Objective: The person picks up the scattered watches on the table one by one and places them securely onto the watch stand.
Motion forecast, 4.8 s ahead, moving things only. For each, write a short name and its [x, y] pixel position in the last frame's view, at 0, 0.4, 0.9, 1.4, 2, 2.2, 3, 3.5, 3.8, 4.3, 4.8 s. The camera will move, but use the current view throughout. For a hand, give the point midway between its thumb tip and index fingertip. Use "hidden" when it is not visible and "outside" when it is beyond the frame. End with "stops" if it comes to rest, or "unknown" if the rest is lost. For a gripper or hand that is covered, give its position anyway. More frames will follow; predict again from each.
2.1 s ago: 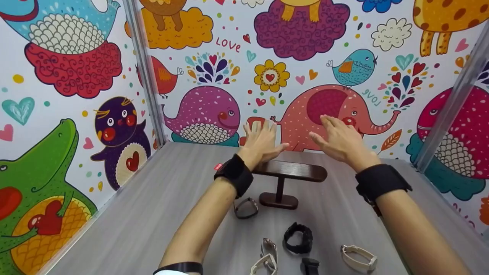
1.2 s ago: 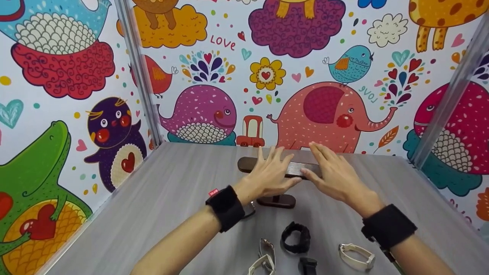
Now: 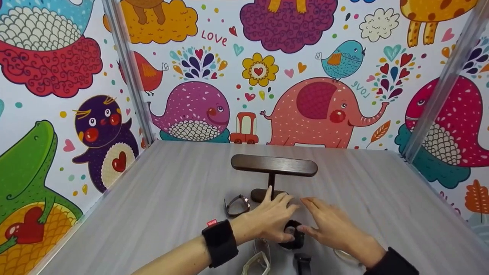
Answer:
chunky black sports watch: [293, 235] [293, 235] [297, 234] [297, 227] [300, 208] [300, 206] [310, 194] [327, 180] [324, 169] [316, 167] [310, 166]
left hand: [296, 225] [291, 235] [288, 240] [290, 234] [295, 213] [296, 211] [285, 192] [250, 165] [246, 165] stops
right hand: [300, 216] [300, 237] [299, 243] [294, 231] [295, 212] [295, 209] [306, 198] [323, 183] [321, 173] [313, 169] [307, 170]

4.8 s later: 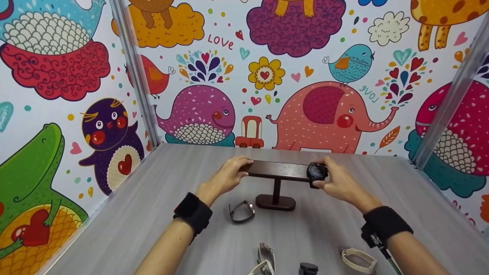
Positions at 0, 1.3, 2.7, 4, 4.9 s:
chunky black sports watch: [317, 173] [287, 169] stops
left hand: [250, 171] [251, 170] [259, 171] [327, 221] [315, 273]
right hand: [314, 177] [285, 175] [280, 173] [332, 207] [320, 246]

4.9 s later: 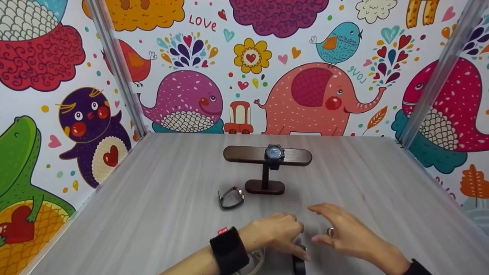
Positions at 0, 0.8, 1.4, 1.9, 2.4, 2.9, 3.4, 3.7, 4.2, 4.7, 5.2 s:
slim black round watch: [299, 259] [296, 252] [296, 240] [296, 229] [295, 230] [296, 228] [303, 219] [308, 215] [311, 216] [320, 195] [324, 170]
left hand: [303, 253] [295, 260] [299, 244] [299, 240] [297, 239] [296, 231] [265, 191] [244, 170] [237, 159] stops
right hand: [308, 227] [300, 249] [294, 243] [295, 234] [294, 235] [295, 233] [304, 224] [309, 220] [310, 219] [322, 199] [326, 173]

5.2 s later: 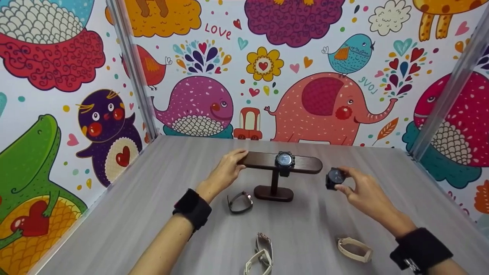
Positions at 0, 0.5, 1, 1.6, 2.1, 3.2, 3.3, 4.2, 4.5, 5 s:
slim black round watch: [335, 178] [327, 162] [320, 161] [315, 164] [313, 163] [300, 162] stops
left hand: [246, 162] [247, 161] [247, 162] [247, 162] [247, 162] [247, 162] [247, 162] [249, 165] [256, 173] [262, 204]
right hand: [336, 182] [330, 166] [322, 165] [316, 167] [313, 167] [301, 167] [301, 167] [304, 163] [301, 171] [282, 207]

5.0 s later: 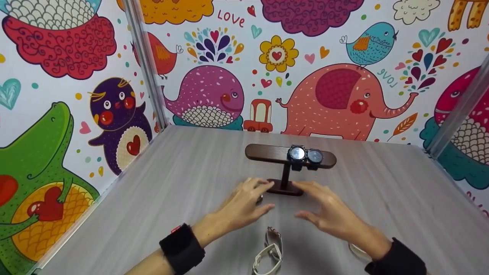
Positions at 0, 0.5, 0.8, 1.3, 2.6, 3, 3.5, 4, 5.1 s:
cream watch with round white dial: [267, 259] [267, 259] [267, 259] [269, 258] [278, 248] [286, 236] [300, 221] [305, 216] [343, 176]
left hand: [274, 199] [274, 241] [269, 263] [265, 270] [272, 254] [279, 240] [296, 223] [301, 217] [259, 162]
right hand: [294, 203] [279, 242] [275, 256] [274, 260] [279, 252] [283, 239] [295, 225] [303, 219] [341, 181]

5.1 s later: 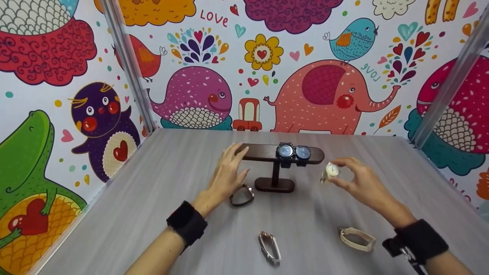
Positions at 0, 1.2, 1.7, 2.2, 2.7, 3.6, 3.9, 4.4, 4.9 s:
cream watch with round white dial: [331, 171] [324, 152] [323, 154] [321, 155] stops
right hand: [330, 176] [322, 156] [321, 158] [319, 158] [317, 159] stops

